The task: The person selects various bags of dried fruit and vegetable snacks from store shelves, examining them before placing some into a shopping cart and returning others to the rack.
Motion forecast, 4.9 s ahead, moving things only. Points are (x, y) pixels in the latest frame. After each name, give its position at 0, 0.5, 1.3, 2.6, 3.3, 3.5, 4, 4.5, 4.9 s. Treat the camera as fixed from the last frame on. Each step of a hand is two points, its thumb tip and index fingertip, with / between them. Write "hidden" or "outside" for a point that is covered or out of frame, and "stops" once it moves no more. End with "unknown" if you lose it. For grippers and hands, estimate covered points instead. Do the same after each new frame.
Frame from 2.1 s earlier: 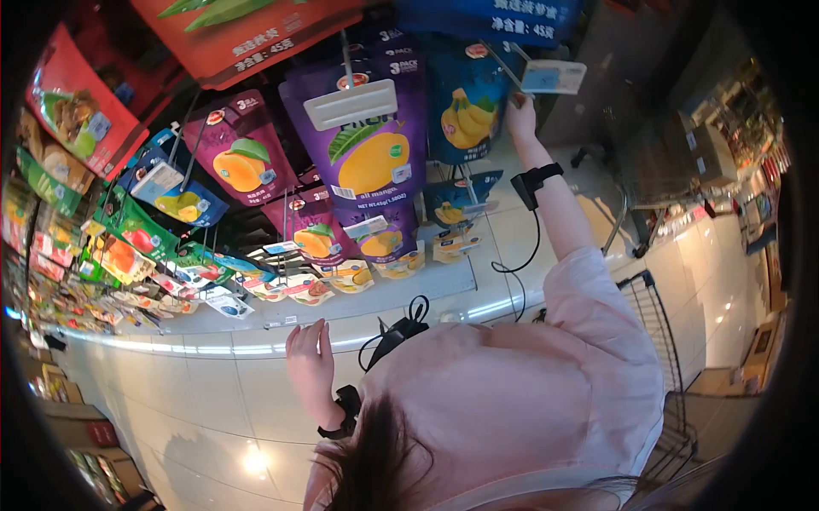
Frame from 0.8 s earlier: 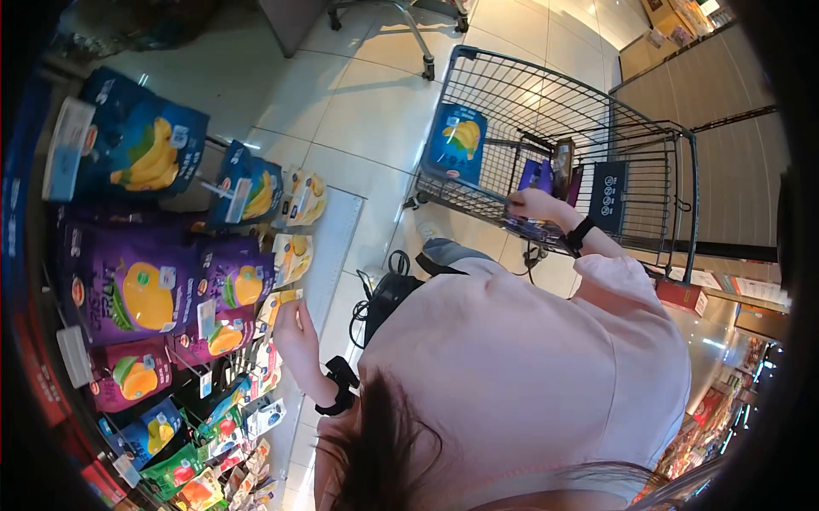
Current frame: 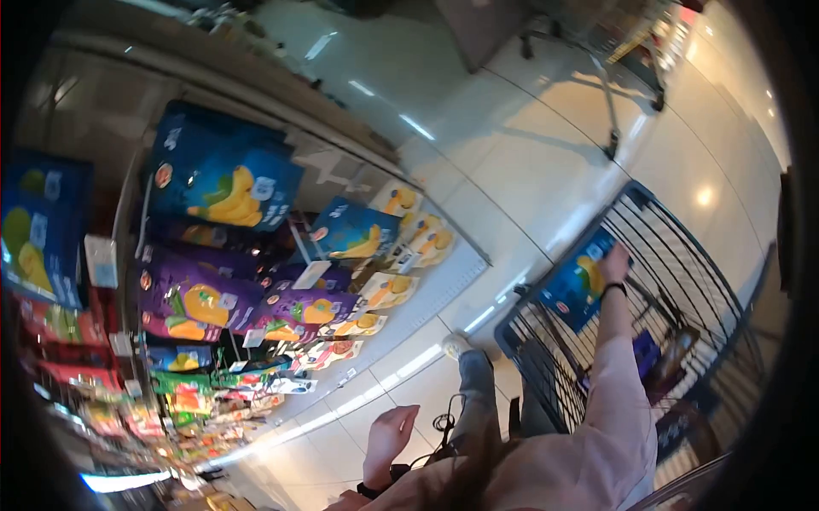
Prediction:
blue banana chips bag: (580, 277) (589, 315) (428, 365) (394, 274) (398, 282) (397, 278) (409, 278) (393, 296) (372, 281)
left hand: (416, 413)/(415, 411) (387, 425)/(388, 418) (270, 425)/(270, 422) (273, 448)/(274, 445) (279, 451)/(280, 449) (281, 452)/(282, 450) (279, 439)/(280, 436) (298, 306)/(309, 295) (310, 282)/(320, 279)
right hand: (606, 259)/(617, 241) (613, 301)/(623, 295) (489, 420)/(501, 413) (419, 328)/(419, 327) (420, 342)/(418, 341) (419, 341)/(418, 338) (423, 340)/(421, 338) (437, 329)/(434, 331) (392, 277)/(409, 255)

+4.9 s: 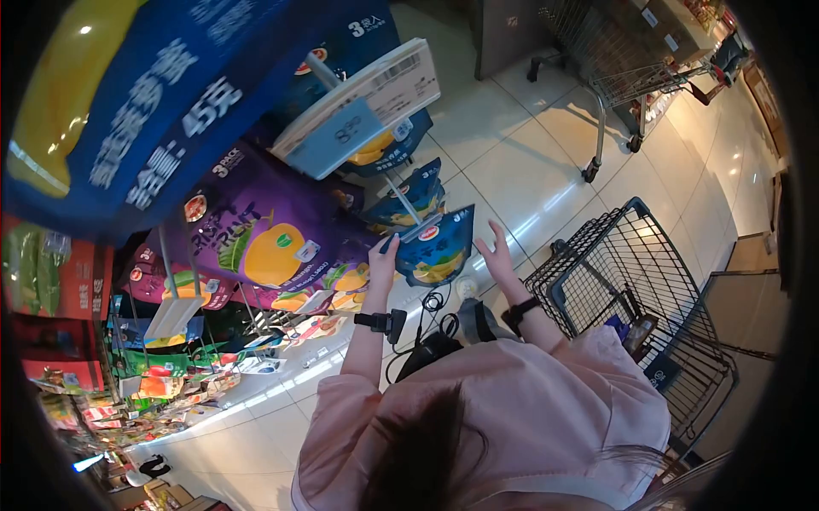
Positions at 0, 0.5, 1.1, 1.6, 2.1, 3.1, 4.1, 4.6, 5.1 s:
blue banana chips bag: (433, 247) (423, 232) (399, 191) (394, 175) stops
dark wire shopping cart: (633, 307) (633, 307) (633, 307) (640, 329) (638, 373) (629, 336) stops
purple mango crisps bag: (616, 330) (616, 330) (616, 330) (616, 330) (616, 330) (616, 330) (609, 343) (638, 311) (536, 437)
purple mango crisps bag: hidden hidden hidden hidden hidden hidden hidden (659, 279) (580, 428)
left hand: (397, 238)/(399, 237) (384, 223)/(384, 222) (366, 187)/(331, 186) (372, 313)/(370, 302) (374, 369)/(374, 357) (465, 379)/(461, 373) (469, 390)/(466, 383) (475, 386)/(471, 379) (434, 422)/(429, 405)
right hand: (479, 240)/(492, 223) (444, 193)/(448, 193) (425, 156)/(426, 143) (566, 267)/(561, 263) (583, 379)/(593, 369) (595, 360)/(593, 353) (581, 348)/(580, 350) (661, 328)/(661, 325) (579, 455)/(581, 449)

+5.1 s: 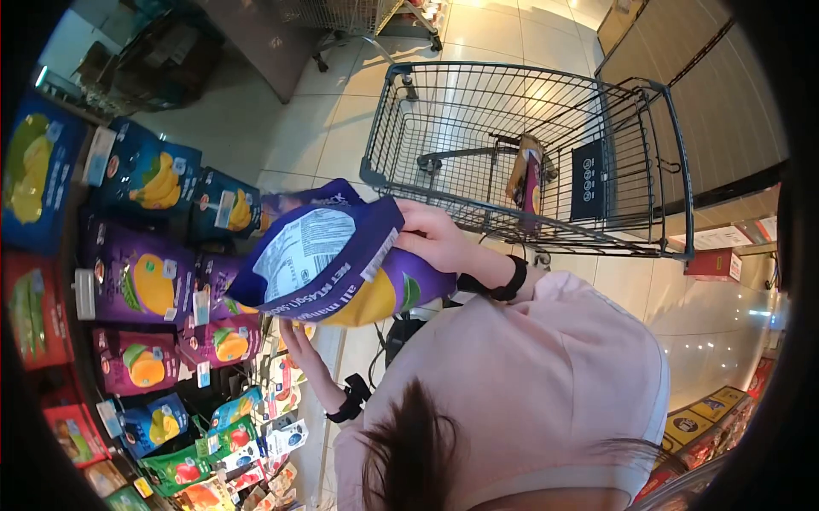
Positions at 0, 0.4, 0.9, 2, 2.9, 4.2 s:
purple mango crisps bag: (339, 262) (324, 354) (313, 387) (307, 406) (180, 311) (136, 290)
purple mango crisps bag: (314, 204) (252, 377) (266, 416) (279, 408) (257, 424) (228, 429)
left hand: (296, 327)/(283, 315) (301, 391)/(291, 378) (312, 420)/(307, 407) (318, 419)/(307, 404) (272, 438)/(268, 434) (252, 447)/(249, 446)
right hand: (393, 241)/(385, 233) (345, 305)/(338, 308) (314, 367)/(301, 327) (304, 442)/(278, 442) (171, 267)/(166, 259) (134, 244)/(132, 237)

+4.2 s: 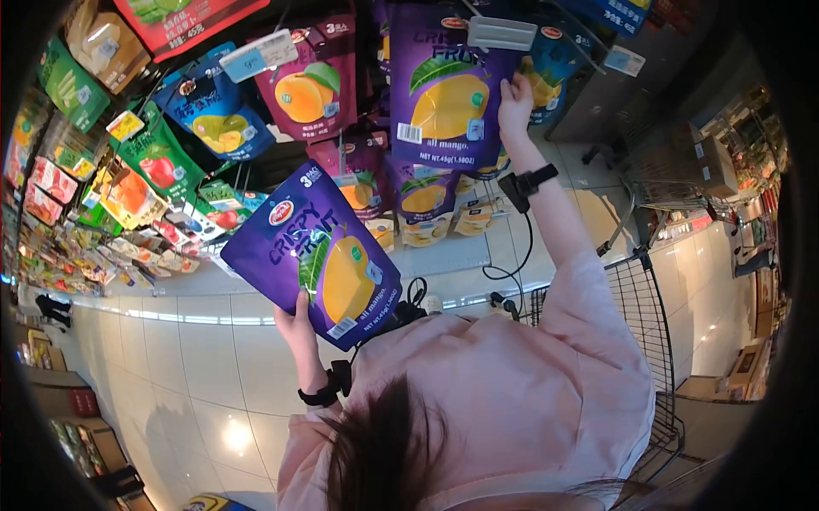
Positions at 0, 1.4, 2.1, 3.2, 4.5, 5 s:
purple mango crisps bag: (316, 255) (416, 235) (426, 216) (428, 195) stops
left hand: (302, 292)/(297, 285) (388, 239)/(389, 232) (401, 215)/(399, 212) (329, 325)/(327, 319) (476, 347)/(470, 342) (480, 356)/(472, 356)
right hand: (505, 81)/(508, 76) (452, 220)/(449, 215) (458, 197)/(456, 192) (558, 272)/(561, 266) (583, 381)/(583, 391) (573, 383)/(570, 392)

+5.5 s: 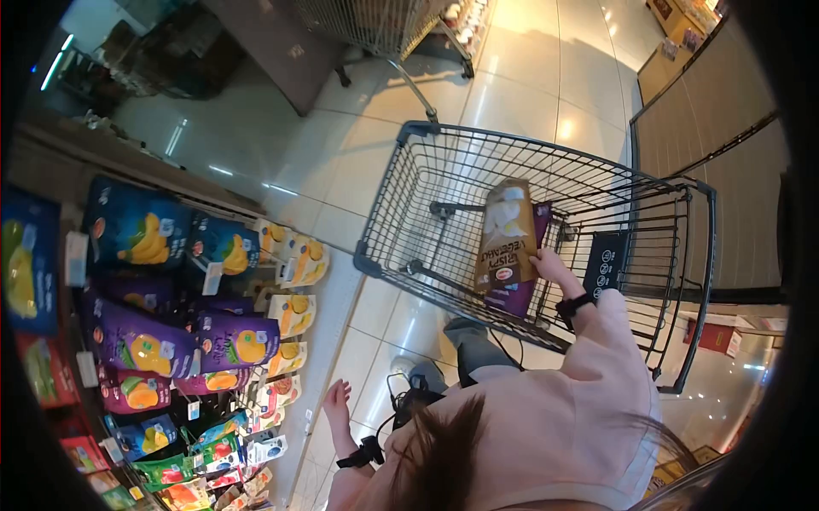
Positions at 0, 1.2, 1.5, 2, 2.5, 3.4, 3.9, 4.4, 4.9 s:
magenta peach crisps bag: (525, 266) (260, 497) (226, 454) (266, 462) (267, 493) (165, 450) (163, 445) (158, 442) (140, 393)
brown lotus root chips bag: (507, 236) (293, 503) (286, 507) outside (280, 510) outside (270, 499) stops
left hand: (340, 386)/(341, 381) (281, 510)/(272, 488) outside/(282, 508) outside outside/(280, 509) outside outside/(282, 507) stops
right hand: (531, 259)/(535, 262) (295, 476)/(278, 474) (259, 426)/(253, 424) (282, 472)/(270, 455) (288, 489)/(285, 477) (168, 437)/(167, 433) (165, 431)/(164, 426) (164, 431)/(163, 426) (145, 383)/(144, 365)

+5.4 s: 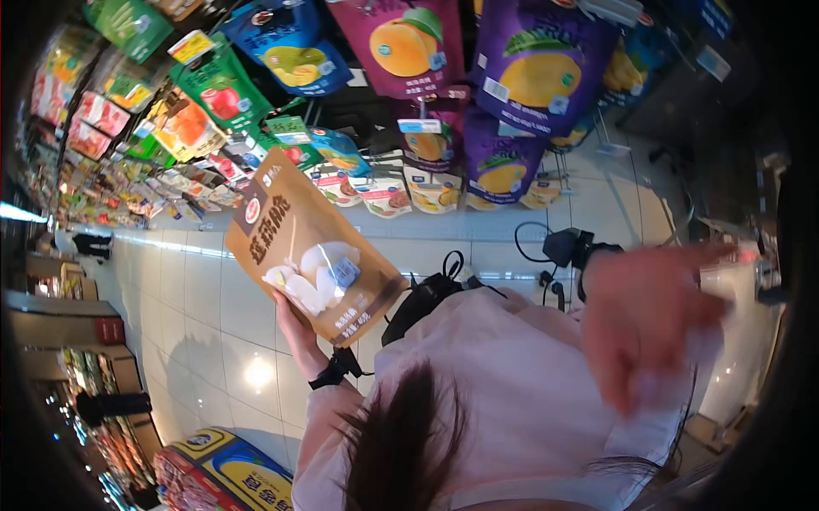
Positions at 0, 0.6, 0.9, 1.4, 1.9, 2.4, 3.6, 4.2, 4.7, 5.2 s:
brown lotus root chips bag: (311, 249) (377, 221) (389, 215) (407, 222) (415, 214) (415, 208) (329, 239) (74, 86) hidden hidden
left hand: (273, 292)/(287, 274) (327, 259)/(338, 251) (340, 254)/(352, 243) (351, 251)/(366, 242) (389, 264)/(387, 245) (397, 265)/(387, 241) (301, 293)/(296, 270) (304, 348)/(297, 333) (284, 370)/(279, 361) unknown
right hand: (635, 385)/(659, 375) (621, 434)/(658, 420) (491, 237)/(514, 189) (463, 299)/(458, 265) (482, 273)/(488, 240) (481, 279)/(490, 243) (404, 299)/(403, 254) (151, 54)/(151, 36) unknown

